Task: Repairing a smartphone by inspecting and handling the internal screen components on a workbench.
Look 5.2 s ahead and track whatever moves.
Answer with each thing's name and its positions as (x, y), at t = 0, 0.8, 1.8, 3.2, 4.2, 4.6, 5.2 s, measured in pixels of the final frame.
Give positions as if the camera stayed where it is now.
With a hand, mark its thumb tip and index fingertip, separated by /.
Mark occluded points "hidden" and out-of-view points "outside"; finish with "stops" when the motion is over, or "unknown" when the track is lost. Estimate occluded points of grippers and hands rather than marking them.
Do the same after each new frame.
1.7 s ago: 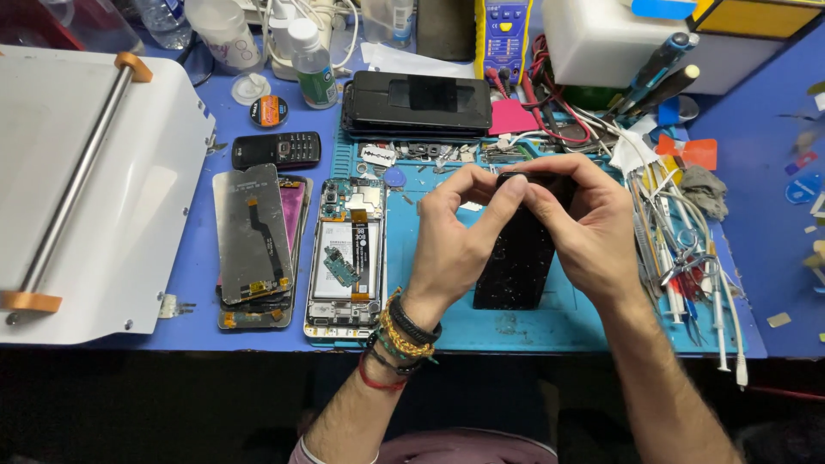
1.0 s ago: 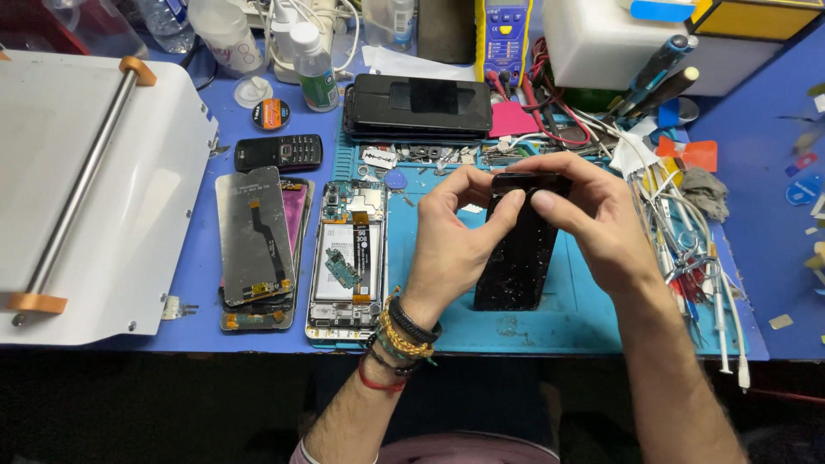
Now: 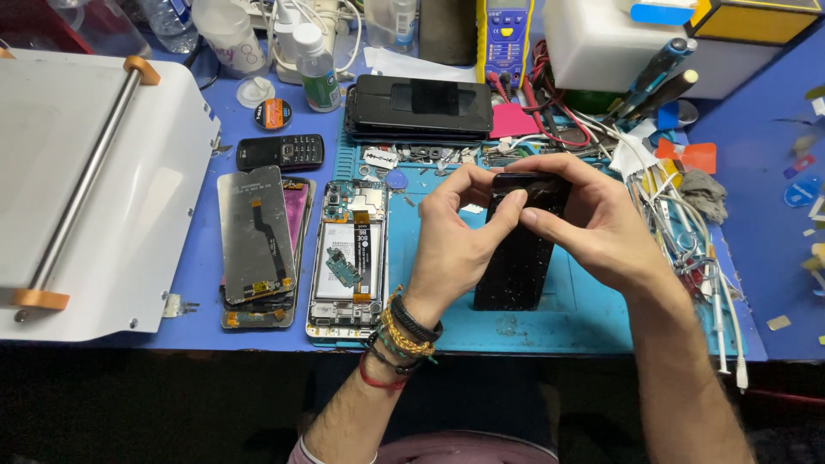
left hand: (524, 193)/(513, 192) (518, 185)/(510, 197) (521, 212)/(518, 204) (526, 215)/(523, 200) (548, 199)/(549, 174) (550, 193)/(555, 171) (557, 198)/(549, 175)
right hand: (517, 219)/(512, 166) (518, 198)/(504, 172) (529, 186)/(531, 171) (543, 194)/(547, 190) (562, 174)/(555, 185) (560, 192)/(553, 183) (579, 180)/(557, 188)

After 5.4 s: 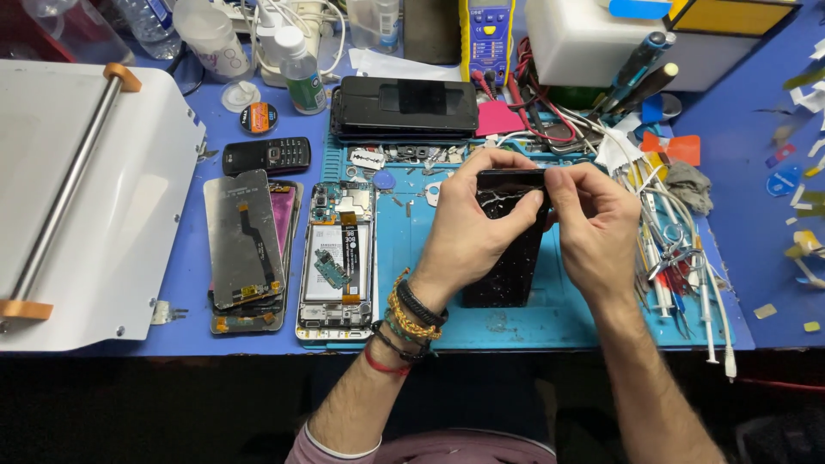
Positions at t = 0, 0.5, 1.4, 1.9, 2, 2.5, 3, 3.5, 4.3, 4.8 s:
left hand: (541, 198)/(534, 171) (543, 178)/(532, 173) (544, 178)/(532, 175) (542, 194)/(531, 173) (539, 195)/(529, 173) (538, 176)/(530, 172) (537, 199)/(532, 168) (544, 180)/(533, 170) (538, 185)/(534, 172) (544, 190)/(534, 172)
right hand: (553, 172)/(539, 188) (549, 195)/(537, 181) (547, 192)/(533, 189) (571, 181)/(541, 184) (557, 173)/(540, 187) (547, 202)/(538, 186) (559, 175)/(544, 189) (541, 201)/(536, 184) (546, 188)/(535, 186) (538, 213)/(533, 188)

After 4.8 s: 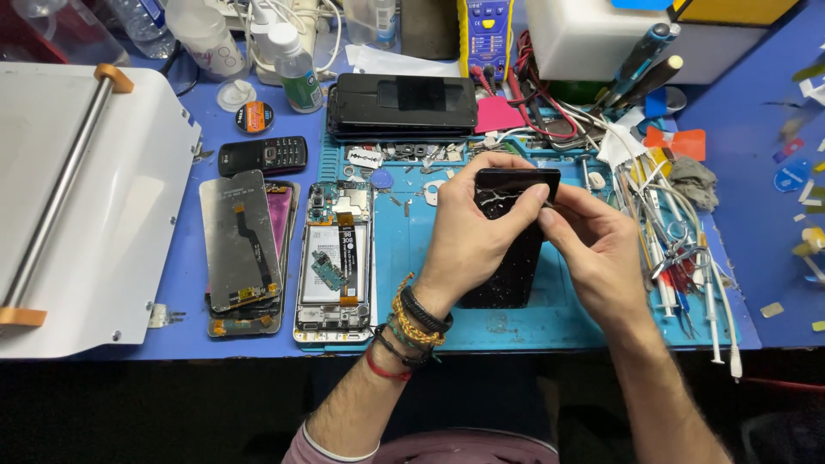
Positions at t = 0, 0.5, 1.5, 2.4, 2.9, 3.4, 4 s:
black smartphone with cracked screen: (508, 240) (508, 241) (519, 228) (518, 221) (513, 223) stops
left hand: (542, 188)/(532, 170) (542, 203)/(533, 175) (543, 209)/(537, 170) (539, 205)/(535, 163) (540, 180)/(533, 166) (532, 203)/(529, 164) (529, 184)/(523, 168)
right hand: (536, 211)/(531, 186) (548, 183)/(538, 193) (563, 178)/(553, 199) (569, 176)/(554, 206) (542, 202)/(532, 186) (558, 180)/(540, 194) (539, 206)/(528, 184)

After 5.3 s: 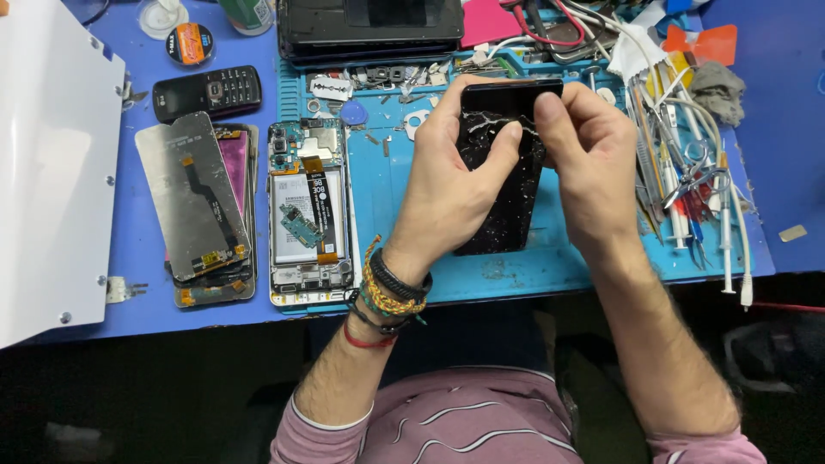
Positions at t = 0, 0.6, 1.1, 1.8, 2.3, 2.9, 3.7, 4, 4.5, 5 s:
left hand: (515, 134)/(517, 96) (517, 107)/(514, 97) (519, 135)/(515, 107) (523, 110)/(516, 113) (526, 127)/(518, 115) (524, 119)/(513, 115) (494, 109)/(498, 82) (498, 108)/(488, 100) (494, 147)/(490, 106) (501, 106)/(482, 129)
right hand: (542, 108)/(532, 123) (516, 143)/(511, 107) (532, 96)/(520, 125) (514, 145)/(509, 119) (517, 115)/(514, 121) (519, 152)/(513, 112) (493, 136)/(501, 120) (493, 145)/(503, 117) (499, 97)/(501, 113) (494, 132)/(504, 116)

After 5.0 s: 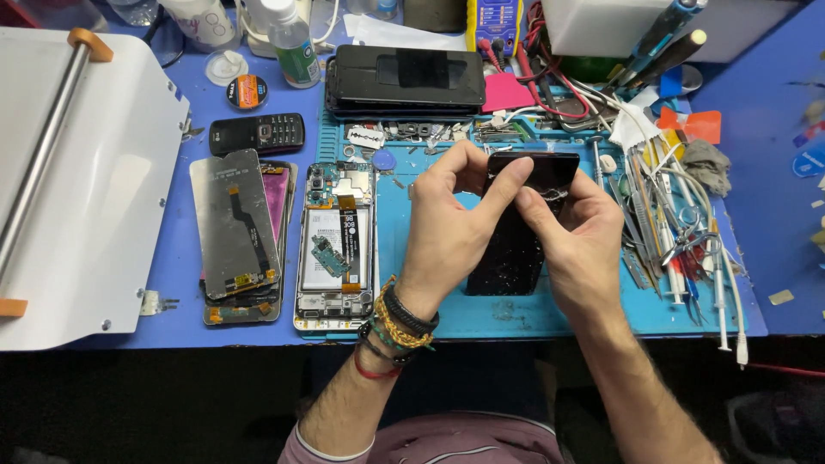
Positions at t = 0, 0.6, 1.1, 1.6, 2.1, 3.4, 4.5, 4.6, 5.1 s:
left hand: (522, 166)/(505, 184) (520, 190)/(507, 175) (511, 167)/(507, 185) (522, 184)/(514, 178) (516, 185)/(512, 187) (510, 166)/(511, 185) (496, 174)/(512, 170) (491, 160)/(510, 173) (492, 173)/(510, 158)
right hand: (514, 187)/(522, 174) (530, 162)/(526, 172) (507, 186)/(518, 171) (537, 168)/(529, 168) (511, 180)/(523, 176) (502, 186)/(519, 177) (492, 177)/(525, 181) (489, 183)/(524, 182) (514, 167)/(520, 159)

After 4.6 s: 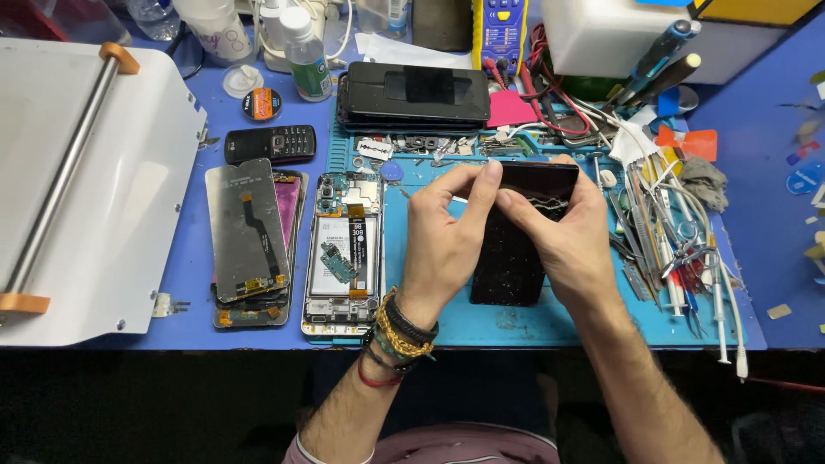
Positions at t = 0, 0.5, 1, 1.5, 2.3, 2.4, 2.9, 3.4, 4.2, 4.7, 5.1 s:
left hand: (495, 170)/(513, 182) (495, 182)/(512, 168) (492, 199)/(511, 176) (491, 175)/(508, 174) (494, 178)/(511, 193) (495, 173)/(510, 195) (502, 185)/(505, 172) (515, 197)/(513, 197) (502, 202)/(511, 176) (493, 194)/(498, 203) (501, 193)/(503, 193)
right hand: (492, 192)/(526, 192) (516, 177)/(522, 170) (493, 181)/(533, 143) (492, 200)/(531, 156) (488, 194)/(526, 159) (485, 198)/(523, 163) (501, 195)/(536, 155) (513, 207)/(561, 156) (528, 192)/(553, 154) (502, 187)/(547, 140) (520, 202)/(553, 153)

